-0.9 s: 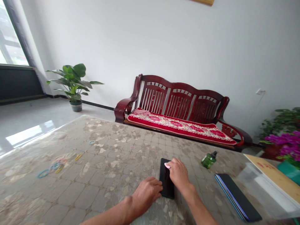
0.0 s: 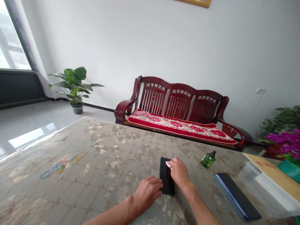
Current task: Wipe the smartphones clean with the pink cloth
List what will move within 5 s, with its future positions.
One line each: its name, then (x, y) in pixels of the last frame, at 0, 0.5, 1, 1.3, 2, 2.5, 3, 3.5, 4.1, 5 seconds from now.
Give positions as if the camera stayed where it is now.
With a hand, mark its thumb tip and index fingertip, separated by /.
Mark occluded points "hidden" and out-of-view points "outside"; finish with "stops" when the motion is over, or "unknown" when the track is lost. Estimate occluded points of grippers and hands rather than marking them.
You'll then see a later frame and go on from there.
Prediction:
black smartphone: (167, 176) (167, 175) (168, 171) stops
small pink cloth: (168, 164) (168, 163) (169, 160) (169, 158) (168, 165) (168, 163) (168, 162) (167, 159) (168, 174) (179, 169)
left hand: (161, 191)/(163, 192) (161, 190)/(160, 191) (162, 185)/(162, 181) (162, 185)/(163, 179) (162, 184)/(163, 180) (161, 181)/(163, 178) (162, 182)/(163, 178) (161, 179)/(163, 177) (161, 179)/(163, 176) (158, 164)/(168, 158)
right hand: (172, 164)/(167, 165) (171, 163)/(167, 164) (172, 161)/(167, 162) (171, 159)/(167, 159) (171, 165)/(167, 166) (172, 165)/(168, 167) (171, 163)/(167, 165) (170, 162)/(166, 163) (171, 174)/(167, 177) (179, 168)/(175, 168)

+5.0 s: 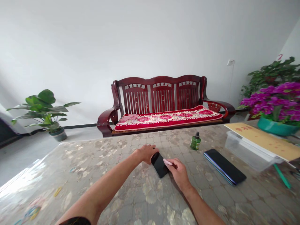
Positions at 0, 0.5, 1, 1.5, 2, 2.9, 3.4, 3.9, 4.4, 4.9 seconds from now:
small pink cloth: (167, 162) (168, 161) (166, 164) (161, 162) (160, 160) (156, 162) (157, 164) (161, 163) (166, 163) (160, 160)
left hand: (149, 164)/(158, 154) (146, 174)/(148, 159) (146, 174)/(148, 163) (146, 175)/(148, 161) (147, 173)/(148, 160) stops
right hand: (166, 162)/(165, 162) (171, 163)/(166, 161) (169, 164)/(165, 165) (164, 163)/(161, 164) (162, 161)/(159, 161) (160, 162)/(156, 163) (159, 164)/(156, 166) (163, 164)/(160, 165) (168, 163)/(165, 164) (161, 161)/(158, 162)

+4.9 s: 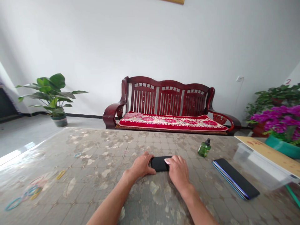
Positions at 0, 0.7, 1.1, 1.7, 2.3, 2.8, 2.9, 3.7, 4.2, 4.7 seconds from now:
black smartphone: (163, 163) (164, 164) (166, 160) (166, 158) (164, 159) (164, 160) (165, 160) (165, 159) (168, 158) (175, 158)
small pink cloth: (167, 161) (173, 158) (178, 154) (177, 151) (173, 152) (173, 152) (175, 151) (176, 151) (177, 151) (179, 151)
left hand: (154, 173)/(153, 159) (155, 173)/(155, 163) (158, 167)/(154, 164) (154, 157)/(153, 161) (155, 157)/(154, 161) (155, 157)/(154, 161) (155, 158)/(154, 161) (157, 159)/(157, 159) (163, 157)/(163, 158) (173, 155)/(171, 157)
right hand: (169, 162)/(165, 162) (176, 160)/(171, 158) (180, 155)/(177, 153) (180, 153)/(176, 150) (175, 155)/(172, 152) (175, 154)/(172, 152) (176, 154)/(172, 152) (179, 154)/(175, 151) (178, 154)/(175, 151) (183, 154)/(179, 151)

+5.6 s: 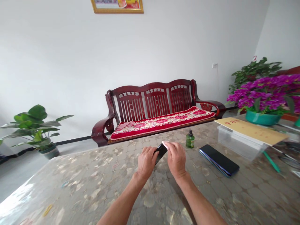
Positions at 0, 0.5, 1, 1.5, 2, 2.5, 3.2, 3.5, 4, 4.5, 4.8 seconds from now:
black smartphone: (160, 153) (157, 155) (155, 158) (153, 157) (152, 158) (153, 160) (154, 161) (154, 161) (154, 160) (151, 160) (147, 162)
small pink cloth: (165, 144) (160, 146) (158, 146) (163, 149) (163, 150) (161, 147) (155, 151) (157, 150) (159, 147) (159, 154) (156, 157)
left hand: (157, 152)/(158, 152) (153, 154)/(154, 153) (149, 156)/(151, 156) (147, 156)/(148, 157) (151, 149)/(153, 148) (152, 154)/(153, 153) (153, 156)/(153, 154) (153, 156)/(153, 155) (152, 155)/(152, 154) (144, 153)/(143, 155) (138, 158)/(137, 159)
right hand: (169, 147)/(165, 143) (165, 149)/(160, 145) (163, 149)/(157, 145) (163, 150)/(160, 147) (163, 150)/(160, 149) (166, 149)/(160, 147) (160, 152)/(154, 152) (161, 152)/(155, 152) (164, 149)/(158, 148) (162, 154)/(157, 154) (160, 159)/(154, 157)

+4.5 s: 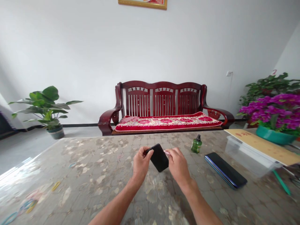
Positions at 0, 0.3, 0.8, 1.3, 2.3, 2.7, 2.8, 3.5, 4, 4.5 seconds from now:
black smartphone: (158, 157) (154, 158) (152, 165) (153, 166) (157, 166) (157, 165) (155, 166) (155, 164) (158, 170) (161, 174)
small pink cloth: (167, 153) (163, 155) (154, 160) (158, 160) (168, 156) (158, 160) (160, 159) (174, 155) (167, 156) (165, 157)
left hand: (153, 149)/(151, 151) (146, 153)/(144, 154) (142, 167)/(141, 165) (143, 169)/(143, 168) (146, 167)/(143, 171) (146, 167)/(144, 170) (146, 167)/(143, 171) (145, 166)/(145, 167) (149, 179)/(153, 173) (157, 188)/(156, 180)
right hand: (170, 153)/(164, 152) (167, 158)/(161, 155) (159, 161)/(153, 161) (162, 162)/(156, 161) (170, 158)/(165, 156) (162, 163)/(156, 161) (163, 162)/(158, 160) (176, 157)/(173, 154) (168, 157)/(166, 154) (167, 158)/(164, 156)

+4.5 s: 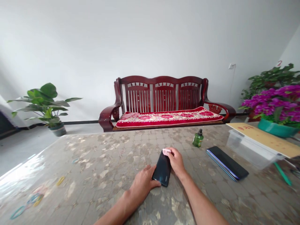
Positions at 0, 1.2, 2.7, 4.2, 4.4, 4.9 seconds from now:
black smartphone: (163, 168) (161, 162) stops
small pink cloth: (166, 151) (166, 151) (162, 154) (158, 153) (157, 147) (157, 150)
left hand: (159, 181)/(158, 174) (154, 177)/(158, 169) stops
right hand: (168, 153)/(165, 150) (167, 150)/(165, 149) (165, 153)/(160, 155) (161, 153)/(157, 155) (159, 148)/(156, 151) (160, 151)/(156, 154)

